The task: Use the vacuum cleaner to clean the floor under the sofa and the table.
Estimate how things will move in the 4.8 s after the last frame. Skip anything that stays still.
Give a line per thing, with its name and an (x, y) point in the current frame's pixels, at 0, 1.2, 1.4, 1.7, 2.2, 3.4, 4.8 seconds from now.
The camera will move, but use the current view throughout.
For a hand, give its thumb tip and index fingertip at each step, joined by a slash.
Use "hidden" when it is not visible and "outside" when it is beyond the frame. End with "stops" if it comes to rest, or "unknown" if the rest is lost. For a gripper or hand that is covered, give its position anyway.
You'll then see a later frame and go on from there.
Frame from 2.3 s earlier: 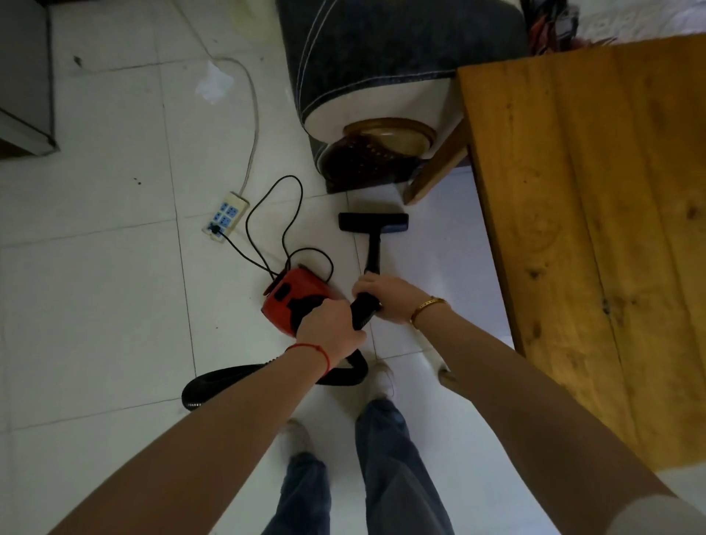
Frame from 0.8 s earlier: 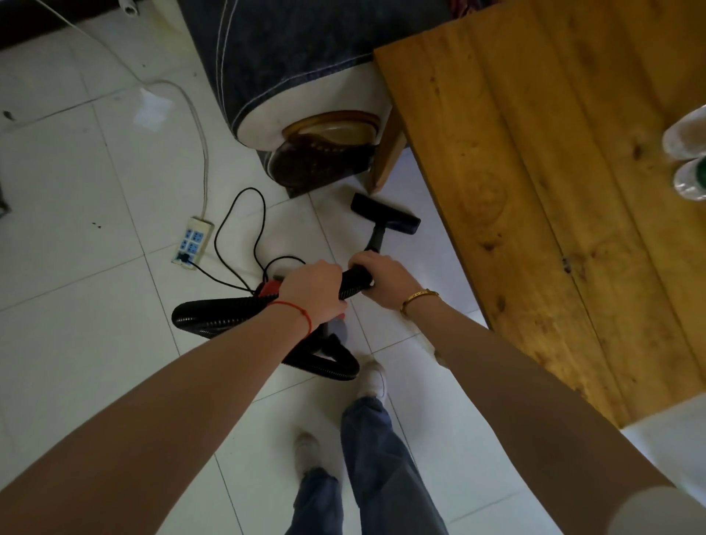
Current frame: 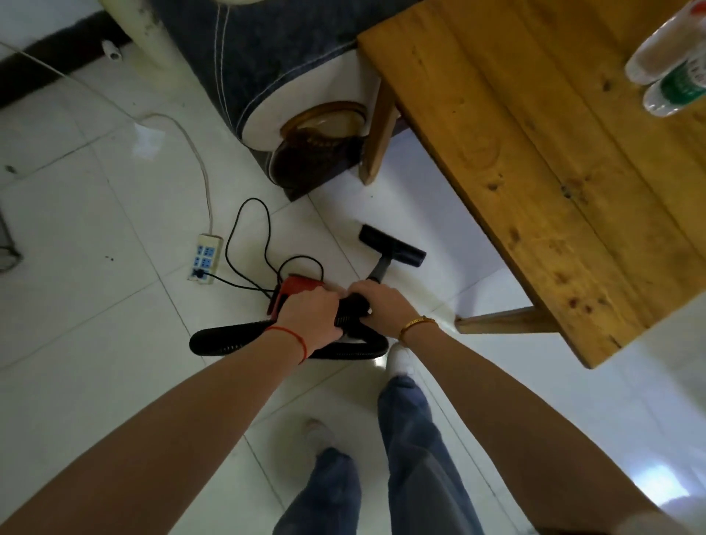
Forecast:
black vacuum hose with wand and floor nozzle: (353, 307) (426, 319) (437, 310) (411, 323) (355, 387) (492, 491) (617, 458)
left hand: (340, 320)/(336, 306) (415, 325)/(410, 311) (429, 317)/(422, 301) (399, 332)/(397, 318) (336, 397)/(341, 379) (487, 506)/(490, 495) (623, 477)/(617, 453)
right hand: (362, 313)/(349, 300) (430, 328)/(422, 310) (441, 319)/(433, 302) (419, 330)/(411, 316) (359, 395)/(357, 373) (485, 494)/(489, 469) (605, 458)/(599, 437)

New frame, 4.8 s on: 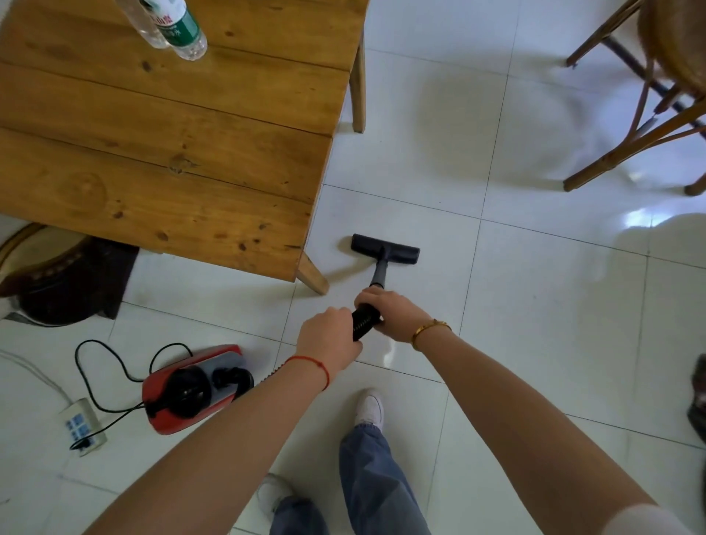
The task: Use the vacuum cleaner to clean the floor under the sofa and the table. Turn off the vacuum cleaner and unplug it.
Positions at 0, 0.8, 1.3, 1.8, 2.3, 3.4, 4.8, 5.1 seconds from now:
black vacuum hose with wand and floor nozzle: (365, 319) (324, 369) (376, 291) (407, 184) (403, 185) (251, 418) (158, 420) (162, 408)
left hand: (356, 336)/(348, 320) (309, 389)/(304, 375) (370, 305)/(360, 293) (405, 188)/(396, 185) (402, 187)/(391, 181) (209, 429)/(217, 408) (53, 465)/(51, 453) (101, 456)/(99, 441)
right hand: (373, 321)/(359, 310) (334, 371)/(323, 356) (382, 293)/(369, 282) (413, 190)/(400, 183) (410, 192)/(396, 182) (274, 423)/(263, 405) (142, 451)/(144, 435) (136, 444)/(155, 412)

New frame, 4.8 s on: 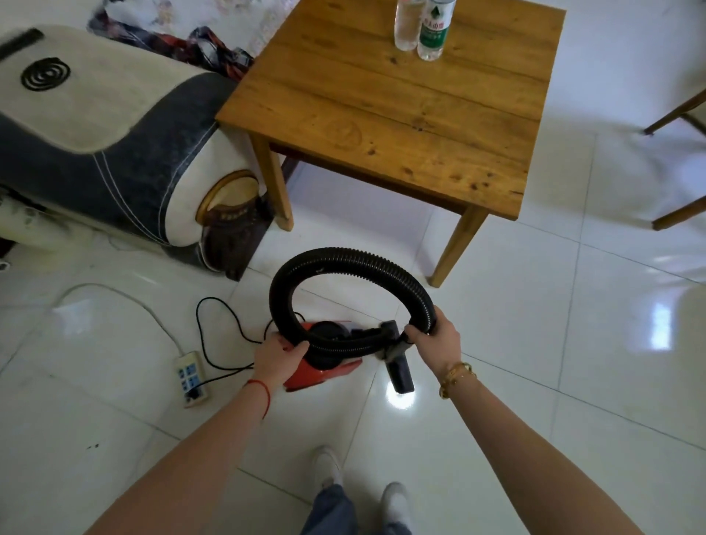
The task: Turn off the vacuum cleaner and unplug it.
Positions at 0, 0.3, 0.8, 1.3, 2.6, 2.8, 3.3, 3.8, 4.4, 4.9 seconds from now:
red and black vacuum cleaner body: (323, 353) (323, 353) (323, 353) (323, 353) (323, 353) (323, 353) (313, 356) (298, 352) (242, 326) (236, 323)
black vacuum hose with wand and floor nozzle: (419, 307) (406, 302) (388, 289) (391, 256) (368, 238) (367, 239) (371, 233) (349, 217) (274, 186) (258, 182)
left hand: (307, 341)/(290, 338) (324, 353)/(316, 342) (336, 343)/(329, 331) (297, 351)/(298, 337) (284, 367)/(277, 351) (283, 367)/(279, 354) (314, 348)/(310, 330) (288, 337)/(289, 324) (220, 313)/(223, 297) (222, 306)/(219, 291)
right hand: (409, 329)/(413, 314) (379, 335)/(395, 311) (363, 343)/(378, 312) (355, 323)/(373, 308) (335, 321)/(354, 302) (335, 322)/(353, 303) (332, 319)/(350, 299) (309, 307)/(325, 284) (233, 268)/(246, 237) (226, 260)/(240, 229)

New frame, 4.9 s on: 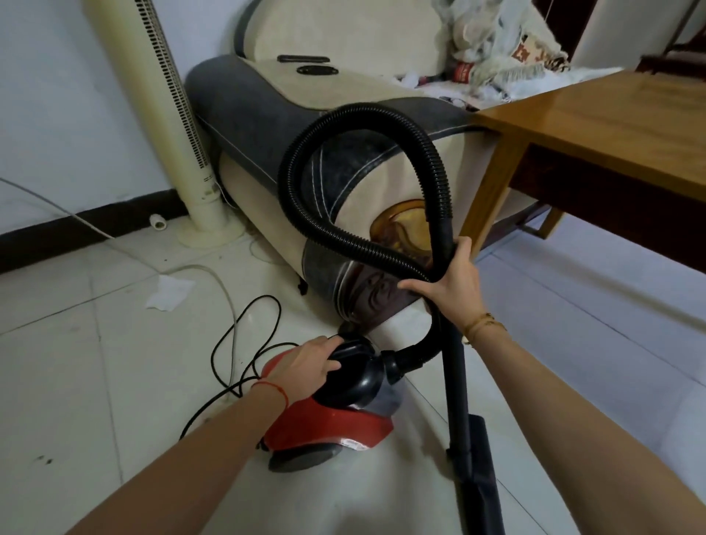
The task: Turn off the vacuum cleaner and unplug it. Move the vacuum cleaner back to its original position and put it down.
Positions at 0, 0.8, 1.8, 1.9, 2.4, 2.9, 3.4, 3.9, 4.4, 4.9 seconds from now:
black vacuum hose with wand and floor nozzle: (441, 243) (451, 241) (414, 343) stops
black power cord with plug: (229, 370) (229, 370) (229, 370) (229, 370) (229, 370) (226, 375) (230, 374) (202, 357) (217, 318) (241, 319)
white power strip with blue sockets: (213, 438) (213, 438) (213, 438) (213, 438) (213, 441) (208, 465) (221, 424) (206, 438) (158, 449) (159, 446)
left hand: (339, 356)/(346, 334) (317, 366)/(312, 331) (190, 420)/(187, 388) (180, 429)/(176, 396) (177, 467)/(149, 442) (198, 481)/(181, 463) (186, 468)/(174, 466) (196, 479)/(178, 461) (157, 471)/(141, 456) (241, 380)/(233, 394)
right hand: (398, 283)/(444, 249) (410, 261)/(456, 224) (371, 269)/(409, 222) (348, 284)/(367, 233) (216, 397)/(214, 364) (168, 448)/(174, 445) (168, 466)/(171, 458) (162, 356)/(160, 356) (225, 311)/(211, 311) (249, 310)/(235, 312)

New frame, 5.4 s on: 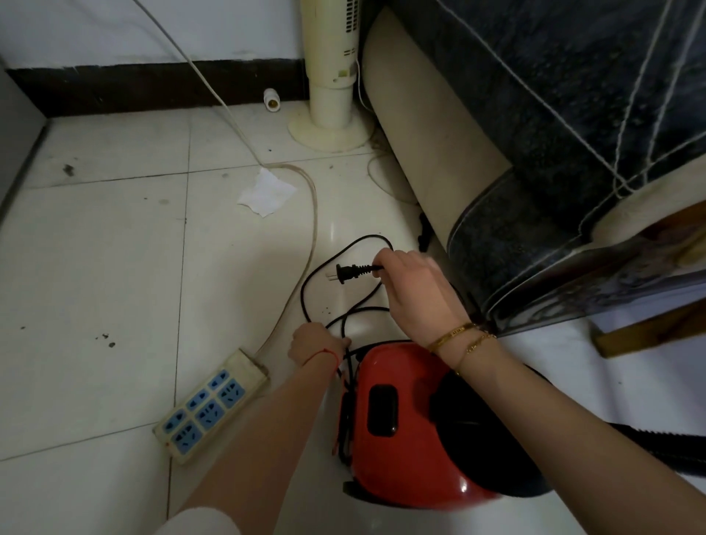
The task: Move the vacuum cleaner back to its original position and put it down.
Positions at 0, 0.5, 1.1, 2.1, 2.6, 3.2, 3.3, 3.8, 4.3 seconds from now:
red and black vacuum cleaner body: (439, 425) (439, 425) (439, 425) (439, 425) (455, 428) (460, 416) stops
black vacuum hose with wand and floor nozzle: (667, 447) (667, 447) (667, 447) (667, 447) (667, 447) outside outside outside outside
black power cord with plug: (359, 272) (366, 273) (427, 262) (522, 376) (540, 373) (529, 392) (531, 393) (536, 383) (537, 381)
left hand: (351, 340)/(323, 346) (339, 303)/(345, 305) (428, 289)/(446, 272) (582, 402)/(529, 390) (599, 417)/(534, 365) (537, 403)/(531, 368) (531, 400)/(528, 365) (531, 389)/(531, 353) (540, 386)/(540, 350)
right hand: (393, 275)/(380, 275) (408, 258)/(398, 254) (520, 305)/(505, 293) (575, 470)/(555, 436) outside outside outside outside outside

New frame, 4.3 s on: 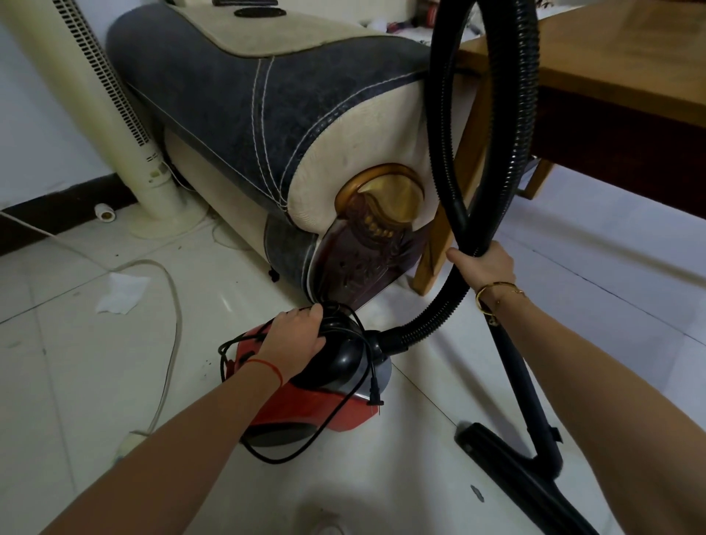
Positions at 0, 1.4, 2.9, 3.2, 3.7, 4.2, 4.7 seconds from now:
red and black vacuum cleaner body: (314, 377) (59, 190) hidden hidden hidden hidden hidden
black vacuum hose with wand and floor nozzle: (477, 234) outside hidden hidden hidden hidden hidden
black power cord with plug: (351, 329) outside hidden hidden hidden hidden hidden
left hand: (324, 329)/(319, 307) outside unknown
right hand: (445, 250)/(468, 252) outside unknown

